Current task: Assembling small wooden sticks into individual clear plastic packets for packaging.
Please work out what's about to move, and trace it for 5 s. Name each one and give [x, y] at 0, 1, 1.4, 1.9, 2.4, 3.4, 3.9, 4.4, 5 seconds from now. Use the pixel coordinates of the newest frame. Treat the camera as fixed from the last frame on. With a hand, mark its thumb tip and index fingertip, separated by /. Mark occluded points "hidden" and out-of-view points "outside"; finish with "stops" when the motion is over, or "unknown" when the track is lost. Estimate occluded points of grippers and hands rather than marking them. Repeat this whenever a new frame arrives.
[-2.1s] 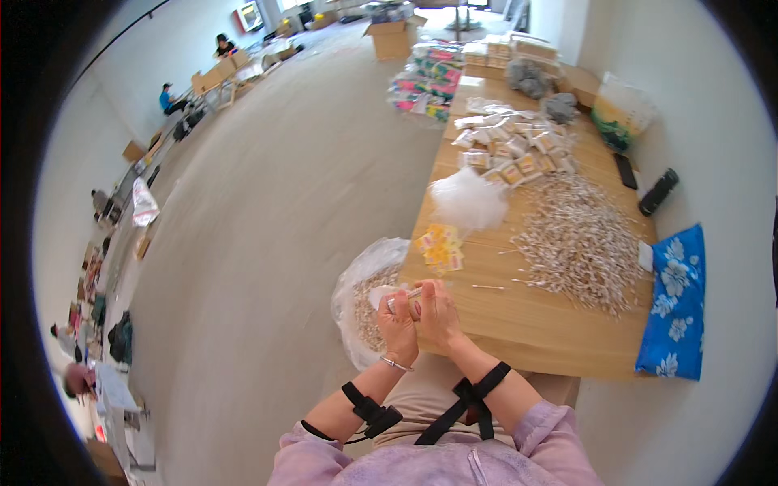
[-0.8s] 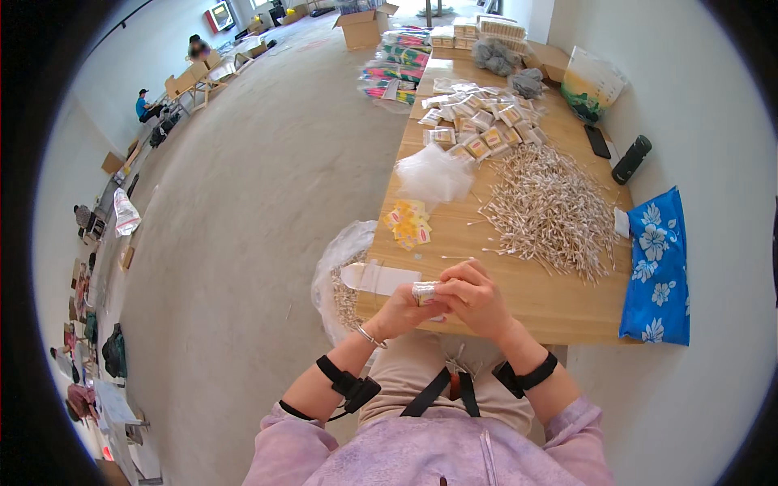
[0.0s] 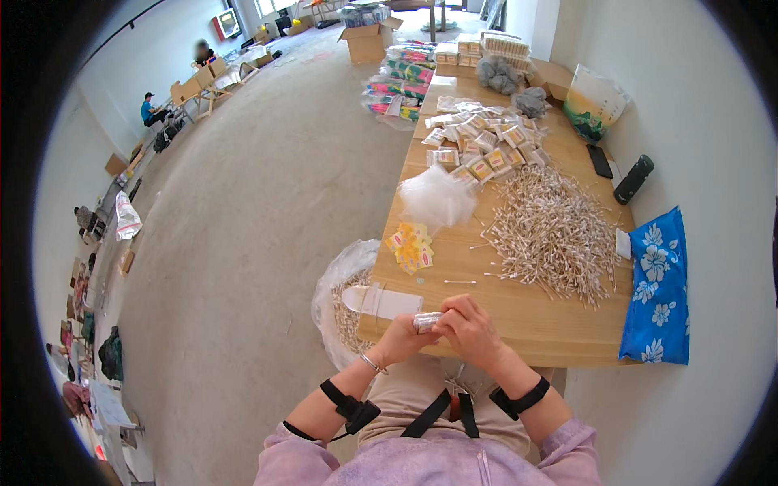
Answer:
filled clear packet of cotton swabs with yellow label: [428, 323] [433, 324] [436, 315] stops
left hand: [439, 334]/[441, 332] [446, 333]/[446, 328] [447, 327]/[448, 320] [448, 322]/[451, 314] [446, 321]/[448, 314] [449, 321]/[449, 315] [452, 317]/[453, 305] [436, 312]/[436, 313] [436, 316]/[435, 303]
right hand: [442, 329]/[447, 324] [446, 314]/[446, 314] [448, 308]/[444, 305] [453, 311]/[452, 295] [454, 312]/[455, 308] [458, 314]/[461, 307] [451, 315]/[450, 306] [448, 314]/[448, 316] [446, 317]/[445, 305]

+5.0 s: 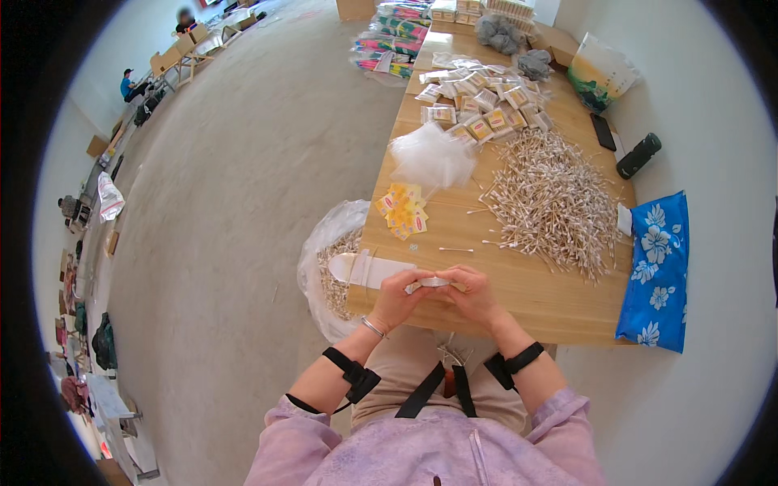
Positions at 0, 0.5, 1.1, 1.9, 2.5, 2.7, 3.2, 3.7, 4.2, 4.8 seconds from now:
right hand: [441, 288]/[440, 276] [434, 292]/[435, 278] [436, 287]/[434, 275] [448, 283]/[442, 271] [449, 286]/[443, 275] [440, 282]/[440, 272] [440, 278]/[443, 274] [437, 282]/[440, 278] [444, 282]/[444, 271] [449, 267]/[446, 267]

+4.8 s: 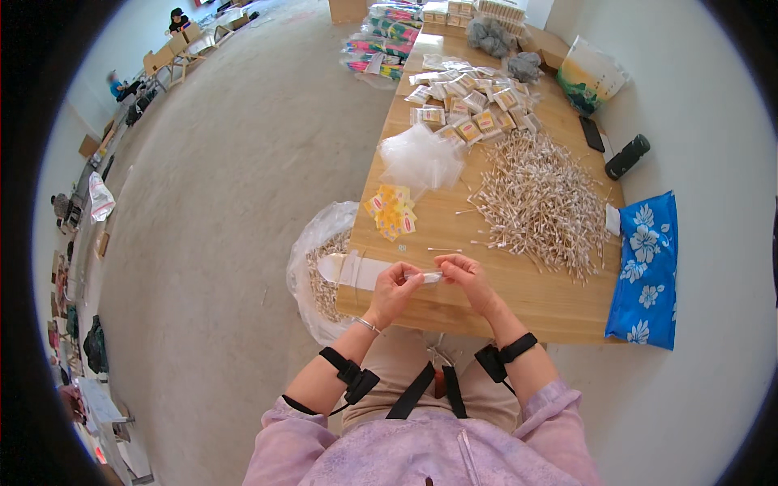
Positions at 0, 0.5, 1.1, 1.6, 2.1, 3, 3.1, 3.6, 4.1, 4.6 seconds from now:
filled clear packet of cotton swabs with yellow label: [429, 278] [429, 273] [419, 276] [423, 278] [427, 277] [428, 278] [429, 278] [429, 278] [423, 294] [438, 291]
right hand: [440, 267]/[437, 267] [429, 273]/[428, 269] [435, 278]/[432, 269] [426, 284]/[426, 274] [430, 283]/[427, 268] [438, 283]/[432, 275] [439, 284]/[432, 276] [429, 278]/[433, 275] [431, 269]/[435, 271] [441, 263]/[441, 273]

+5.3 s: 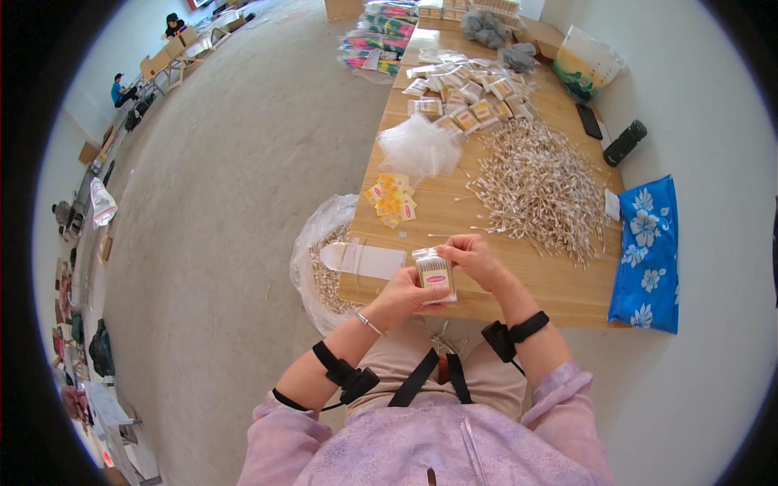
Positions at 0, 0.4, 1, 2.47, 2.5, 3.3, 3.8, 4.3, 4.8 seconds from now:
left hand: [445, 284]/[446, 279] [432, 273]/[429, 256] [434, 276]/[435, 277] [443, 285]/[442, 272] [440, 280]/[440, 266] [432, 280]/[434, 269] [434, 285]/[433, 272] [439, 286]/[434, 274] [434, 278]/[431, 277]
right hand: [439, 247]/[441, 258] [443, 265]/[445, 264] [445, 276]/[448, 280] [447, 269]/[442, 264] [446, 271]/[441, 265] [448, 278]/[445, 269] [447, 281]/[447, 272] stops

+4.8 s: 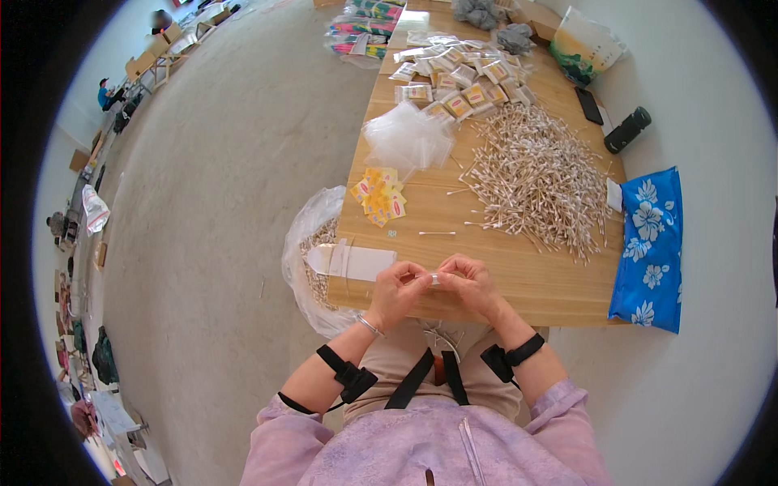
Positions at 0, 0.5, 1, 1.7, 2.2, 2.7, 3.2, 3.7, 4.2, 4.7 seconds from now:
empty clear plastic packet: hidden hidden hidden [415, 144] [435, 144] [316, 240] [300, 265] [292, 253] [289, 262] [279, 253]
left hand: [427, 279]/[425, 277] [419, 280]/[426, 273] [387, 263]/[389, 253] [385, 275]/[389, 270] [390, 268]/[392, 263] [363, 256]/[354, 249] [321, 263]/[322, 261] [333, 265]/[315, 258] [313, 266]/[297, 268] [315, 263]/[305, 269]
right hand: [440, 277]/[441, 277] [447, 279]/[444, 272] [452, 272]/[453, 269] [420, 160]/[432, 160] [462, 149]/[460, 152] [358, 235]/[364, 243] [332, 258]/[339, 263] [336, 252]/[343, 240] [329, 269]/[329, 258] [322, 253]/[322, 251]

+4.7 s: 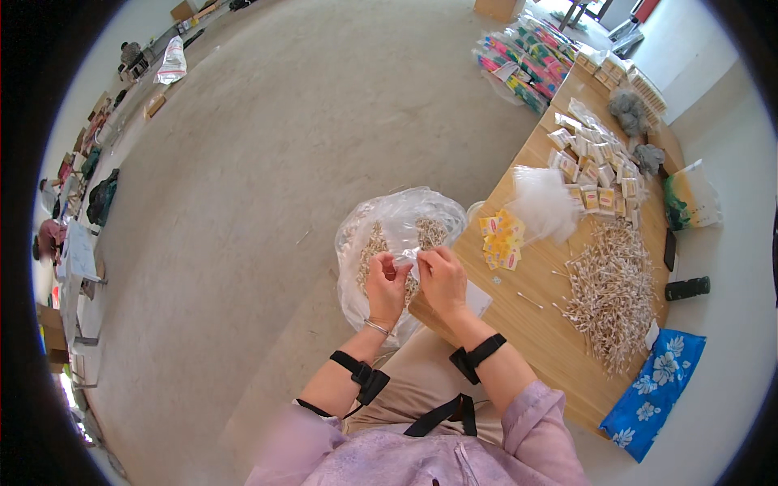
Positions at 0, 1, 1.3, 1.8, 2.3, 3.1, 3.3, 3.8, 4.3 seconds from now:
empty clear plastic packet: [405, 247] [407, 249] [408, 251] [408, 258] [428, 267] stops
heap of loose wooden cotton swabs: [610, 293] [610, 293] [610, 293] [610, 293] [610, 293] [618, 296] [615, 292] [604, 290] [584, 289]
left hand: [406, 263]/[391, 261] [407, 271]/[410, 276] [408, 272]/[410, 277] [417, 282]/[415, 287] [428, 285]/[428, 257] [505, 316]/[509, 309] [498, 315]/[503, 309] [498, 318]/[503, 313] [492, 319]/[497, 315]
right hand: [421, 259]/[421, 257] [434, 259]/[431, 254] [434, 253]/[433, 251] [436, 255]/[436, 256] [482, 279]/[481, 272] [563, 288]/[578, 277] [551, 289]/[565, 275] [596, 268]/[606, 262] [636, 269]/[642, 261]

